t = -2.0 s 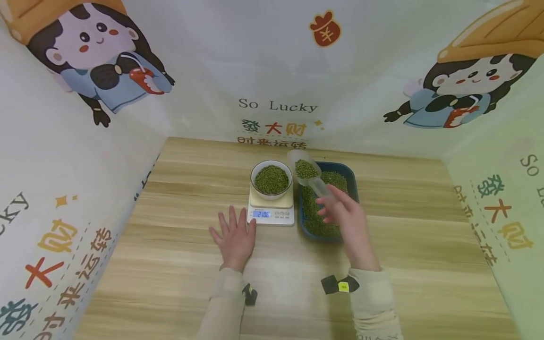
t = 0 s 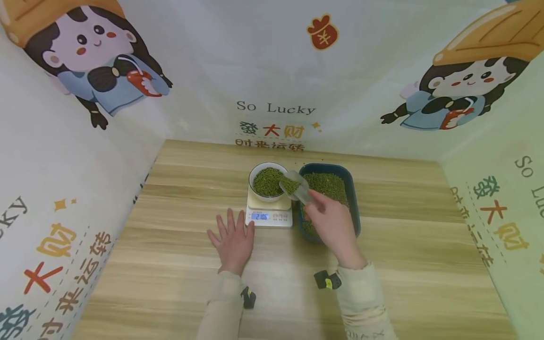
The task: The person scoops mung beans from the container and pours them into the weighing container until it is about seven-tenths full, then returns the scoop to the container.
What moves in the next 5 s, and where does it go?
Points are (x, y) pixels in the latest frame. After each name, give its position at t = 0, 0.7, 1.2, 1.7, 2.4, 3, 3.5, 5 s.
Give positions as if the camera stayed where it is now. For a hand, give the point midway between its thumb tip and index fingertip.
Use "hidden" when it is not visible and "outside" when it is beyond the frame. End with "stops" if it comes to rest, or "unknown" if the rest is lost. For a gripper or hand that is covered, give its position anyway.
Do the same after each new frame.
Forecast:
clear plastic scoop: (295, 187) (294, 182) (291, 176) (292, 174) (294, 178) (292, 181) (290, 179) (294, 182)

